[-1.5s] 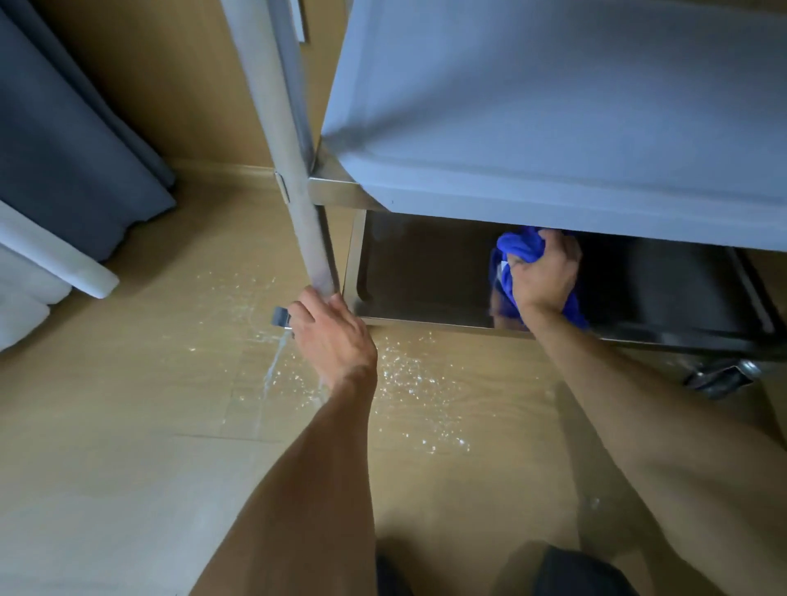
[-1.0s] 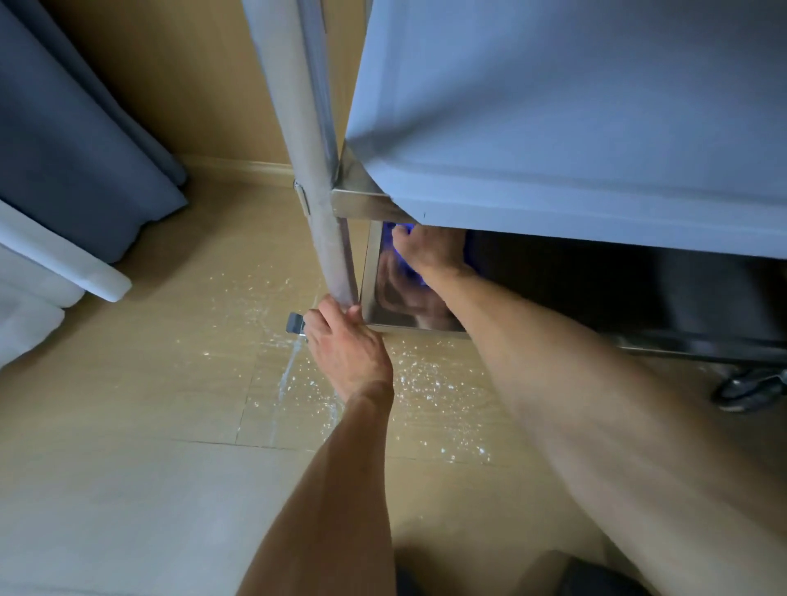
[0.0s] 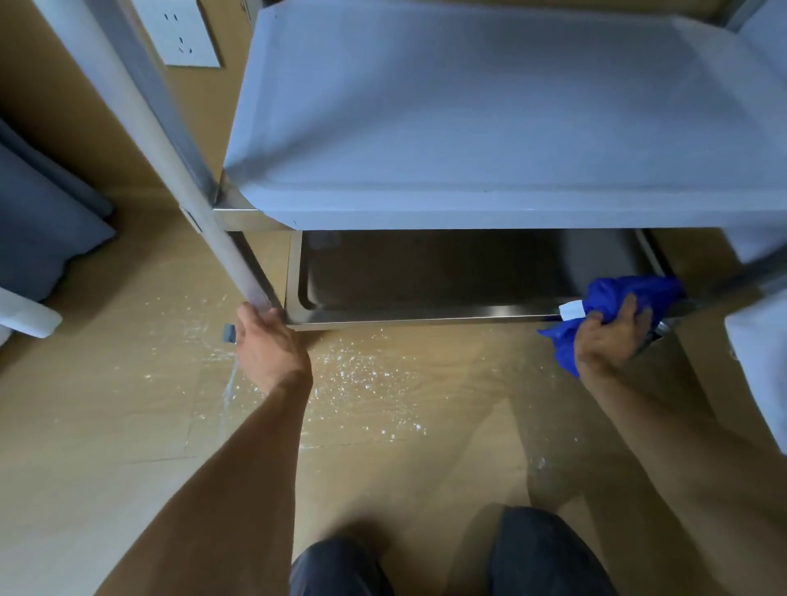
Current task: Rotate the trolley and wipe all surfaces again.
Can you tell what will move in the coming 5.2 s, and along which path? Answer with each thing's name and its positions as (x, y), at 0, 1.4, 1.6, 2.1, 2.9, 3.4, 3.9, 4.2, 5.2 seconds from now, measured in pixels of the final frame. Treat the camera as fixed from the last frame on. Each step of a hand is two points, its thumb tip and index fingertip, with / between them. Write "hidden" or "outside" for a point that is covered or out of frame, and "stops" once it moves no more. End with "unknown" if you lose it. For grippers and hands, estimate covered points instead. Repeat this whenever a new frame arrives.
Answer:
blue cleaning cloth: (609, 313) (637, 318) (507, 339) (357, 350) (389, 506) (537, 575) outside (646, 594) hidden
left hand: (262, 311)/(263, 319) (394, 358)/(366, 341) (396, 356)/(372, 332) (267, 389)/(247, 362) (368, 449)/(366, 464) (503, 540)/(466, 477) outside (568, 457)/(553, 457) unknown
right hand: (594, 312)/(624, 302) (629, 318)/(652, 320) (508, 332)/(530, 327) (356, 338)/(379, 339) (388, 439)/(372, 463) (582, 503)/(511, 518) outside outside unknown

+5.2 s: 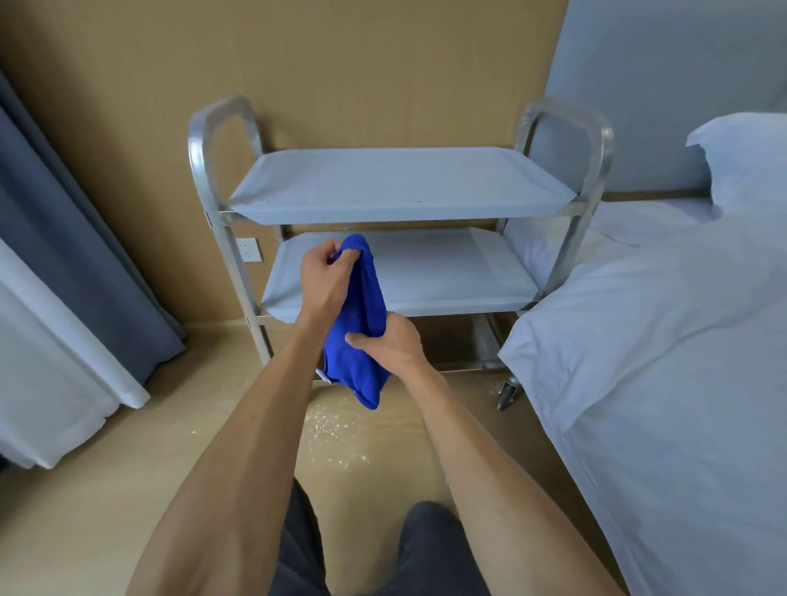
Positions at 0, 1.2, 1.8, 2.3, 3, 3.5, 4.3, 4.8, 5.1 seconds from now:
blue cleaning cloth: (355, 322) (323, 315) (330, 249) outside outside outside outside outside outside
left hand: (352, 254)/(345, 271) (299, 240)/(334, 253) (299, 213)/(308, 231) outside outside outside outside outside outside
right hand: (347, 333)/(366, 330) (314, 286)/(316, 286) (344, 229)/(356, 228) outside outside outside outside outside outside/(400, 1)

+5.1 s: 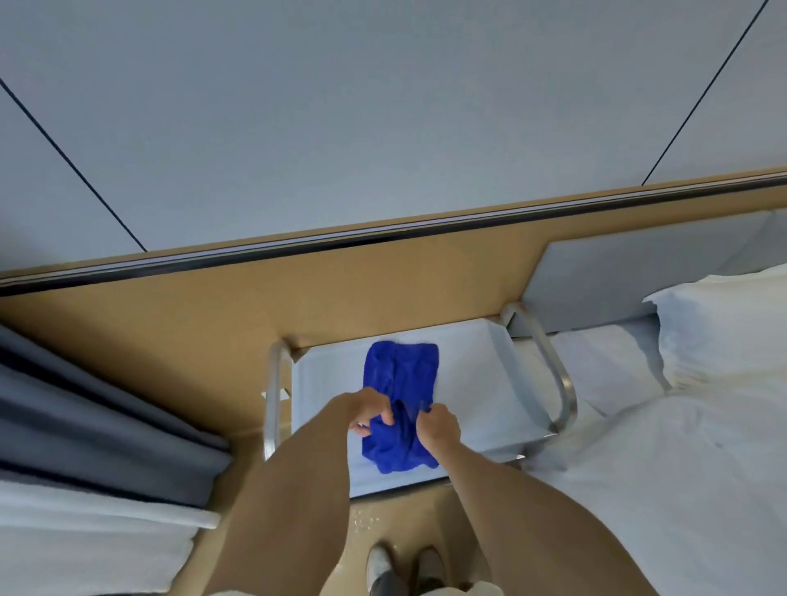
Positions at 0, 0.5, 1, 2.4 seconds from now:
blue cleaning cloth: (401, 403) (399, 384) (401, 393) (395, 346)
left hand: (387, 425)/(384, 414) (363, 356)/(355, 344) (383, 456)/(377, 459) (371, 355)/(368, 354)
right hand: (426, 407)/(426, 418) (419, 345)/(431, 340) (425, 444)/(422, 444) (420, 349)/(423, 342)

